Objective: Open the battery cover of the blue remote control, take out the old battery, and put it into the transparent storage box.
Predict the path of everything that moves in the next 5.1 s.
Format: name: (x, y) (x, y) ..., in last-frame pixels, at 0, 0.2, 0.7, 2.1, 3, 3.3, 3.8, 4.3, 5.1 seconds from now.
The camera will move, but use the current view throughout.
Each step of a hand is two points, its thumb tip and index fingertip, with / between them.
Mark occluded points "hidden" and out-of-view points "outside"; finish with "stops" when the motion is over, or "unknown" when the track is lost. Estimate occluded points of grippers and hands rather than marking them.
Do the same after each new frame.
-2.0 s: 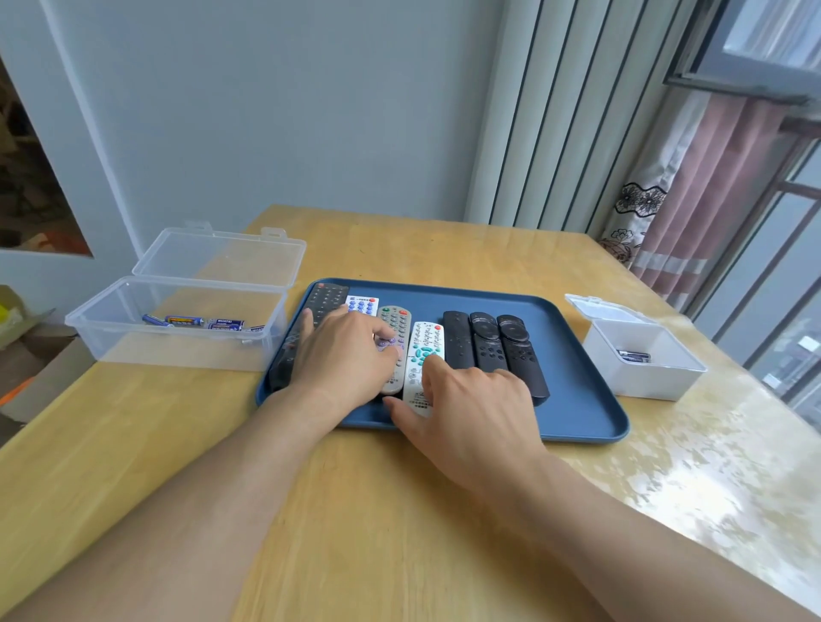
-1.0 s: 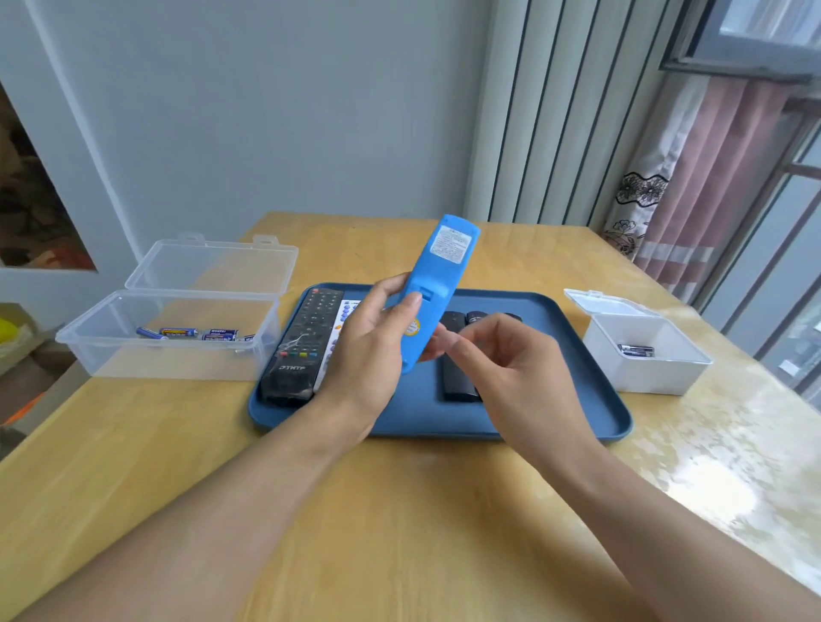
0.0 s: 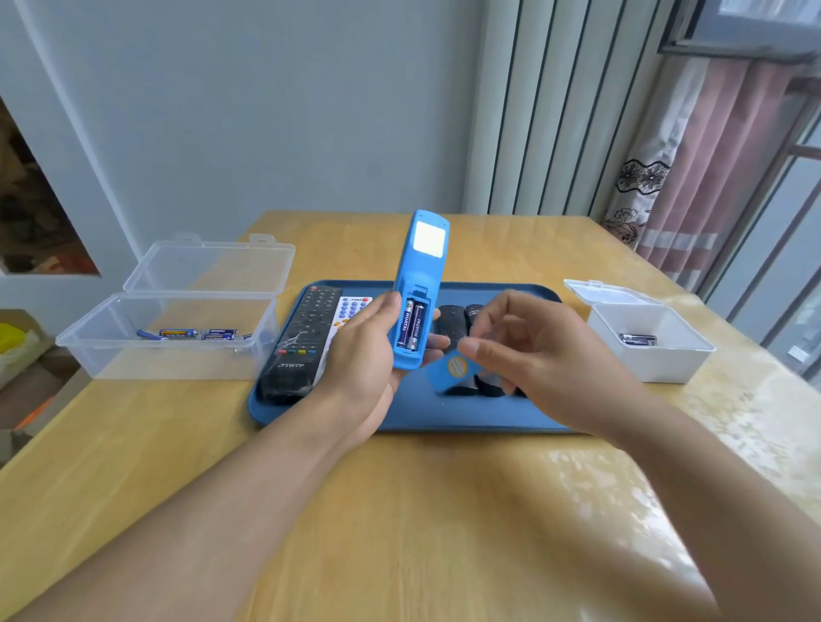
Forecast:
blue remote control with white face: (419, 290) (404, 295) (431, 308) (455, 309) (448, 313) (452, 322) (453, 332) (455, 326) (451, 337)
blue battery cover: (453, 369) (477, 460) (481, 473) stops
old dark blue battery: (418, 326) (418, 326) (418, 326) (450, 360) hidden hidden hidden hidden hidden
old dark blue battery: (407, 323) (407, 323) (407, 323) (407, 323) (407, 323) (407, 323) (435, 378) (438, 376) (429, 373)
left hand: (396, 296)/(429, 300) (383, 290)/(422, 291) (411, 300)/(445, 295) (447, 310)/(465, 278) (440, 299)/(470, 298) (450, 312)/(477, 301) (455, 315)/(483, 308) (451, 315)/(480, 313) (448, 322)/(476, 335)
right hand: (462, 343)/(481, 344) (465, 438)/(486, 424) (442, 357)/(437, 332) (450, 339)/(462, 339) (430, 369)/(422, 360) (436, 371)/(424, 376) (445, 372)/(428, 370) (442, 386)/(441, 376) (431, 386)/(429, 373)

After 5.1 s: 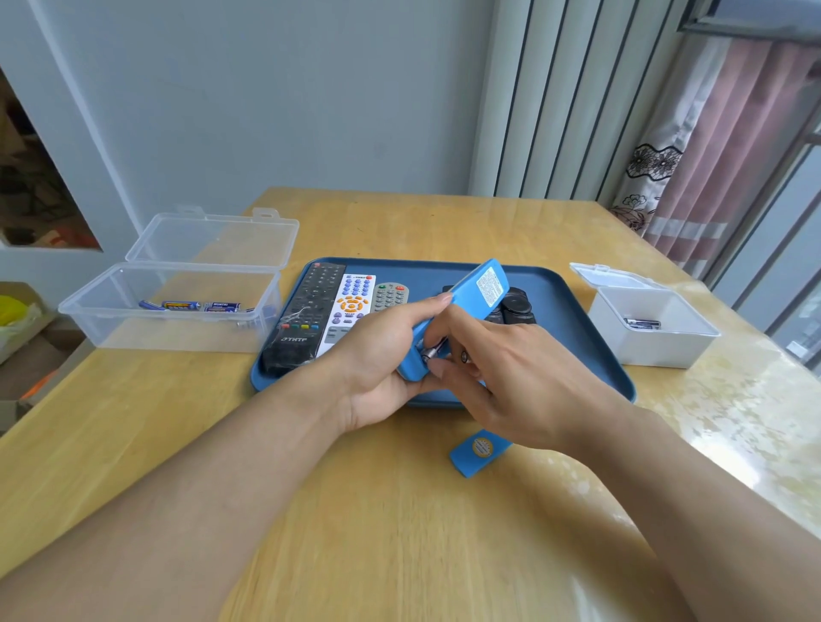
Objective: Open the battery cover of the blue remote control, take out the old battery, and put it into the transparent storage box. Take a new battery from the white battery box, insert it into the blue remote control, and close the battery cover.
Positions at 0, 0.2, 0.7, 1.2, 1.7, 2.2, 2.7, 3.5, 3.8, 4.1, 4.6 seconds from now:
blue remote control with white face: (457, 314) (455, 316) (408, 284) (197, 194) (10, 202) (44, 214) (189, 224) (564, 265) (588, 289) (596, 301) (599, 304)
old dark blue battery: hidden hidden (488, 328) (401, 289) hidden hidden hidden hidden hidden hidden hidden
old dark blue battery: (434, 350) (436, 341) (476, 307) (389, 288) (183, 305) hidden hidden hidden hidden hidden hidden
left hand: (454, 299)/(482, 313) (455, 303)/(487, 319) (398, 263)/(427, 278) (178, 196)/(197, 182) outside (20, 227)/(27, 209) (163, 222)/(191, 210) (571, 269)/(598, 248) (648, 325)/(612, 270) (662, 350)/(627, 281) (668, 356)/(630, 286)
right hand: (436, 362)/(434, 349) (438, 343)/(437, 338) (478, 301)/(456, 297) (398, 305)/(380, 296) (200, 311)/(182, 308) (218, 281)/(189, 289) (382, 237)/(363, 242) (665, 316)/(647, 308) (681, 329)/(665, 309) (682, 333)/(663, 323) (645, 345)/(621, 333)

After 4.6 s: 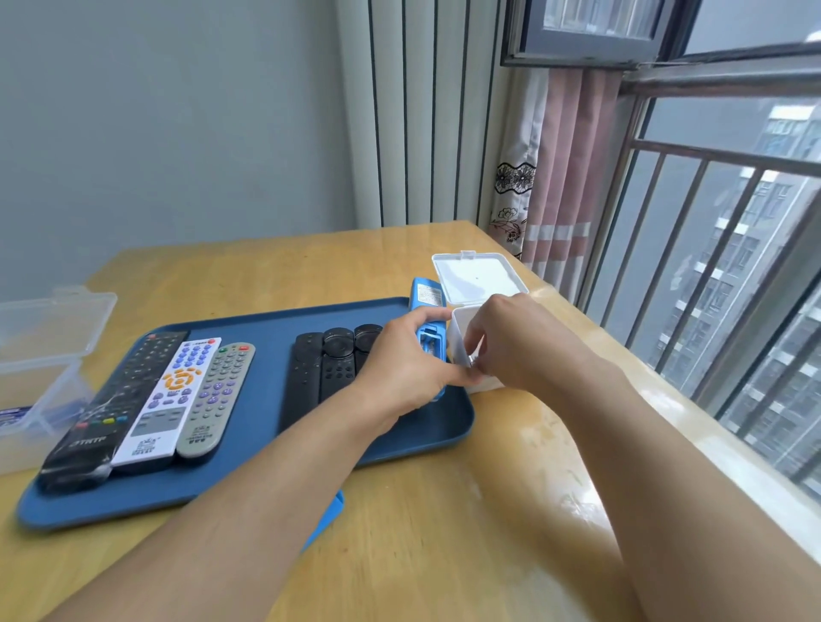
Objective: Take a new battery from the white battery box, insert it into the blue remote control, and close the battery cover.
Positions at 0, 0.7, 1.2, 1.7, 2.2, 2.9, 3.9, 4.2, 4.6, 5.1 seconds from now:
blue remote control with white face: (431, 333) (429, 335) (388, 309) (278, 332) (314, 350) (322, 366) (283, 353) (279, 348) (273, 351) (280, 352)
new dark blue battery: hidden hidden (455, 294) (361, 330) (254, 382) (264, 438) (230, 410) stops
new dark blue battery: hidden hidden (467, 294) (414, 340) (391, 350) (394, 354) (367, 337) (348, 347) (355, 340) (348, 350)
left hand: (493, 375)/(460, 309) (487, 370)/(456, 308) (390, 321)/(388, 264) (280, 333)/(299, 321) (296, 349)/(335, 341) (330, 371)/(346, 354) (289, 363)/(304, 347) (288, 350)/(295, 339) (293, 353)/(292, 345) (305, 356)/(295, 340)
right hand: (487, 363)/(465, 354) (477, 355)/(459, 353) (457, 290)/(456, 279) (382, 323)/(389, 318) (322, 368)/(335, 352) (318, 402)/(342, 349) (355, 341)/(360, 341) (341, 353)/(328, 354) (346, 358)/(345, 337) (328, 362)/(350, 353)

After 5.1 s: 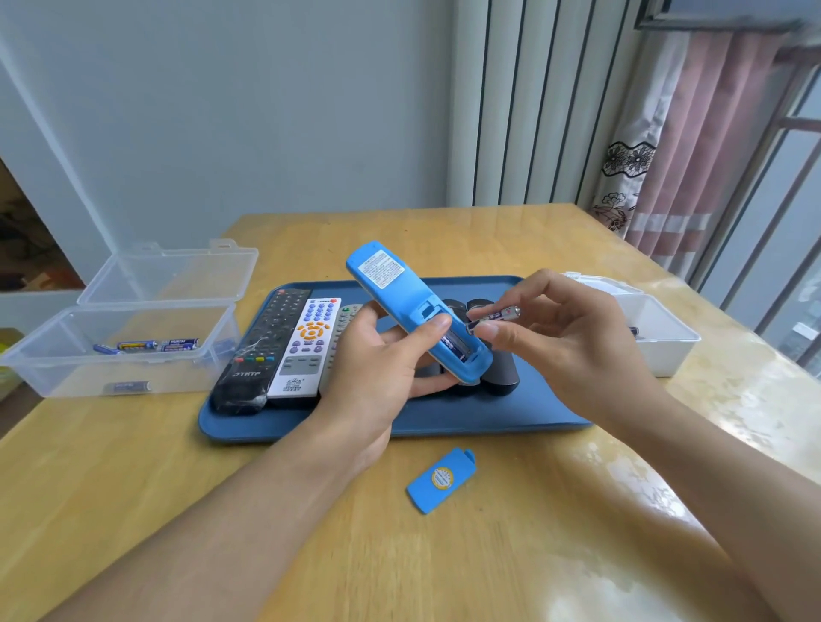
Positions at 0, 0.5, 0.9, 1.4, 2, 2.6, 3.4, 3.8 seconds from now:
blue remote control with white face: (419, 313) (408, 304) (418, 304) (437, 312) (430, 316) (400, 303) (445, 312) (449, 316)
blue battery cover: (441, 480) (441, 480) (441, 480) (441, 480) (441, 480) (456, 470) (470, 343) (463, 351)
new dark blue battery: (495, 317) (464, 325) (454, 344) (463, 360) (453, 361) (408, 332) (408, 332) hidden
left hand: (447, 319)/(431, 304) (450, 319)/(423, 296) (453, 338)/(433, 299) (460, 350)/(453, 302) (449, 349)/(440, 307) (408, 306)/(400, 258) (433, 306)/(464, 314) (434, 315)/(467, 317)
right hand: (487, 325)/(503, 319) (478, 339)/(470, 317) (458, 373)/(477, 342) (466, 387)/(459, 347) (451, 375)/(448, 342) (453, 490)/(465, 451) (475, 345)/(480, 310) (465, 352)/(464, 313)

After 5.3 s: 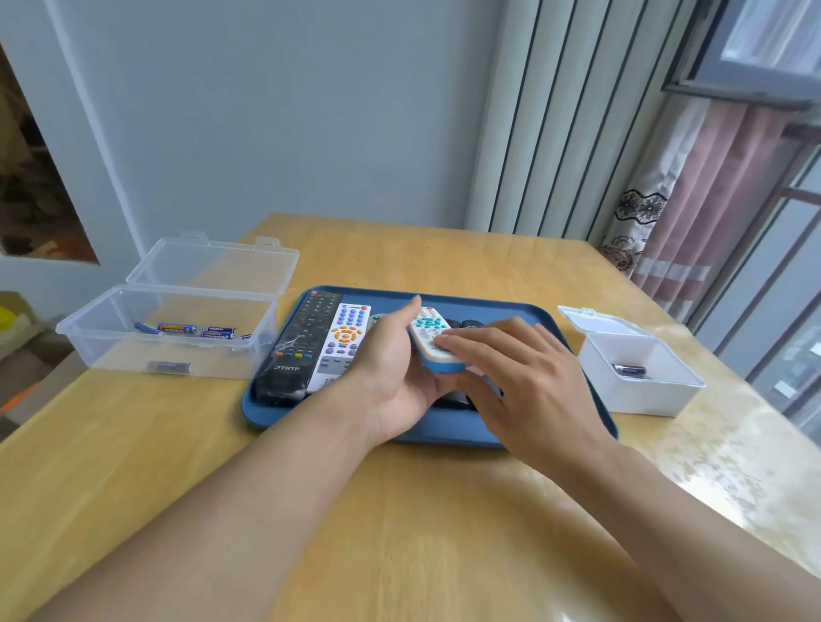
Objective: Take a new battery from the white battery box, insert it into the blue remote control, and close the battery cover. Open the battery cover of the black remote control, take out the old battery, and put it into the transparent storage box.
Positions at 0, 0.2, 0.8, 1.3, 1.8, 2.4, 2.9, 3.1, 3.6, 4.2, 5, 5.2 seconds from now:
blue remote control with white face: (435, 339) (437, 313) (413, 341) (411, 359) (421, 357) stops
slim black remote control: hidden (445, 356) (445, 356) (445, 356) (445, 356) (445, 356) (445, 356) (461, 369) (484, 349) (521, 337) (513, 299) (485, 307)
black battery cover: hidden hidden hidden hidden hidden hidden hidden hidden hidden hidden (534, 324) (500, 343)
left hand: (422, 298)/(461, 326) (361, 280)/(366, 273) (372, 343)/(384, 330) (382, 336)/(390, 321) (413, 344)/(431, 322) (416, 346)/(430, 334) (416, 348)/(430, 336) (416, 348)/(430, 336) (447, 340)/(442, 309) (496, 363)/(490, 343) (474, 299)/(413, 270) (465, 319)/(473, 320)
right hand: (460, 359)/(447, 337) (454, 332)/(448, 312) (424, 371)/(422, 352) (416, 409)/(410, 383) (427, 399)/(440, 361) (412, 404)/(467, 402) (424, 394)/(466, 395) (434, 389)/(469, 386) (465, 361)/(473, 371) (522, 305)/(519, 323) (536, 310)/(524, 317) (501, 333)/(501, 346)

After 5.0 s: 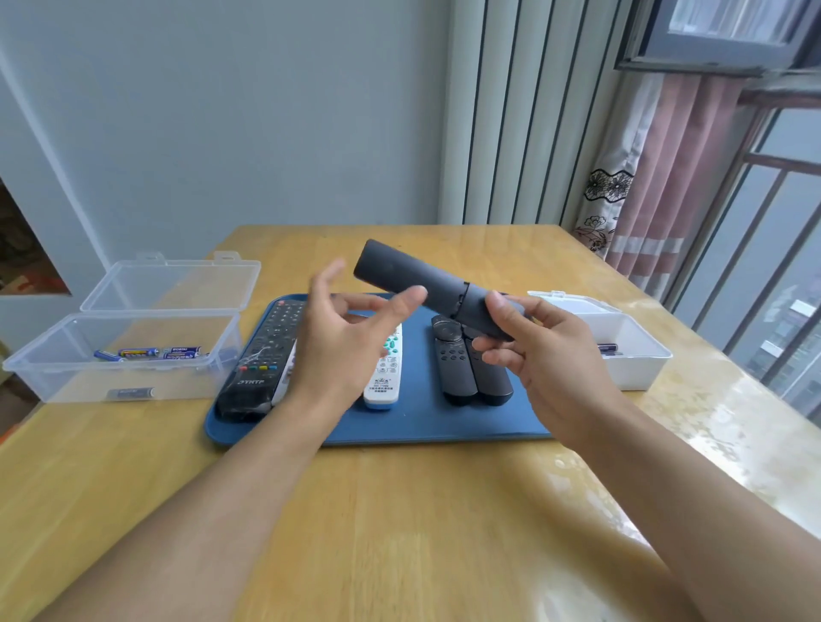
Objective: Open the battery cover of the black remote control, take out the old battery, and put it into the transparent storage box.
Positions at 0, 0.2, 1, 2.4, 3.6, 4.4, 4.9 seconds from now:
slim black remote control: (437, 290) (412, 300) (396, 304) (420, 306) (436, 318) (426, 331) (435, 336)
black battery cover: (489, 313) (457, 336) (435, 340) (400, 478) stops
purple-blue battery: hidden hidden hidden (415, 354) (415, 354) (415, 354) (427, 369)
left hand: (426, 294)/(368, 270) (423, 314)/(433, 314) (407, 312)/(416, 310) (397, 299)/(434, 312) (433, 315)/(454, 301) (415, 314)/(446, 326) (423, 316)/(454, 325)
right hand: (490, 298)/(483, 307) (458, 325)/(462, 338) (426, 371)/(445, 332) (425, 382)/(419, 329) (427, 369)/(446, 347) (440, 367)/(418, 374) (423, 397)/(412, 381)

